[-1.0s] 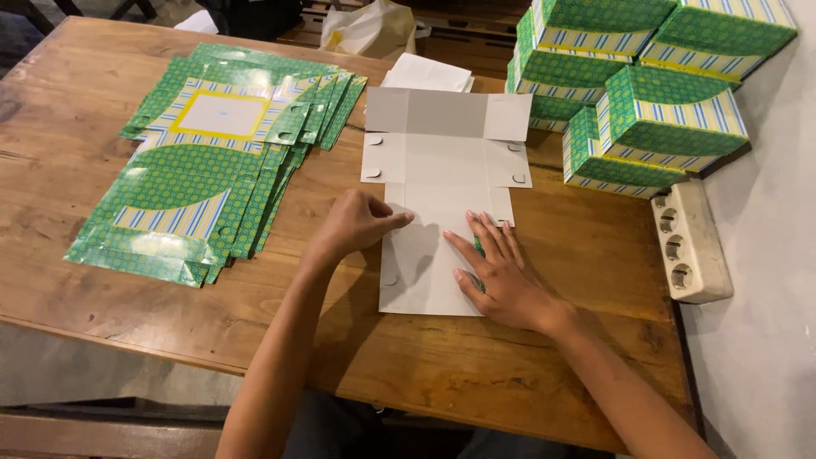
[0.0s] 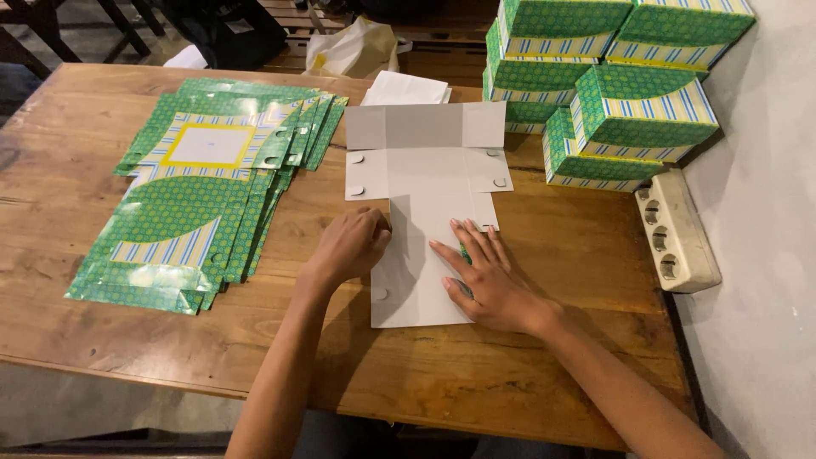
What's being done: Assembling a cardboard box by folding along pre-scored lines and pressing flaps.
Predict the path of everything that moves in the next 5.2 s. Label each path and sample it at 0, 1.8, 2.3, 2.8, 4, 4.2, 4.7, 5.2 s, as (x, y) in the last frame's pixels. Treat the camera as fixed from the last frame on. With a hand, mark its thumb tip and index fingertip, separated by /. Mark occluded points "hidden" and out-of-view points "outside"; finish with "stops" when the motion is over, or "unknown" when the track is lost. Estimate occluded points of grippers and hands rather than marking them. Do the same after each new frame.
right hand: (445, 282)/(431, 247) (427, 301)/(403, 270) (430, 294)/(409, 265) (431, 298)/(408, 270) (430, 304)/(410, 277) stops

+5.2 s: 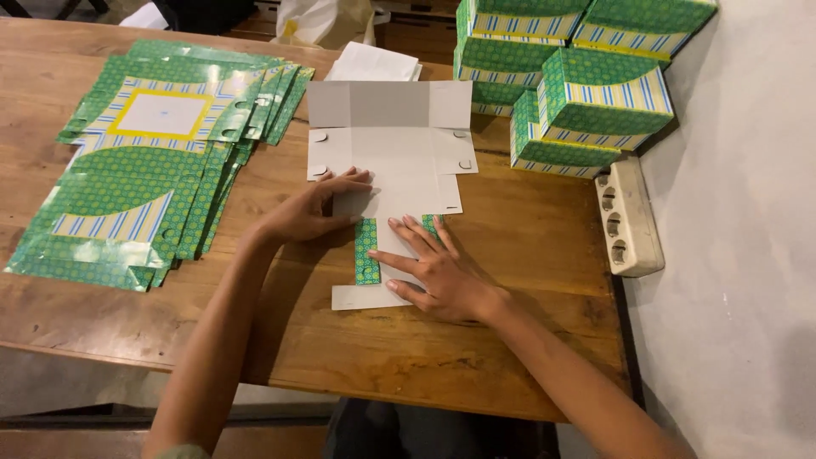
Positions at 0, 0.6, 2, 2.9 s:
left hand: (355, 221)/(372, 189) (358, 225)/(363, 204) (365, 268)/(363, 203) (362, 251)/(368, 208)

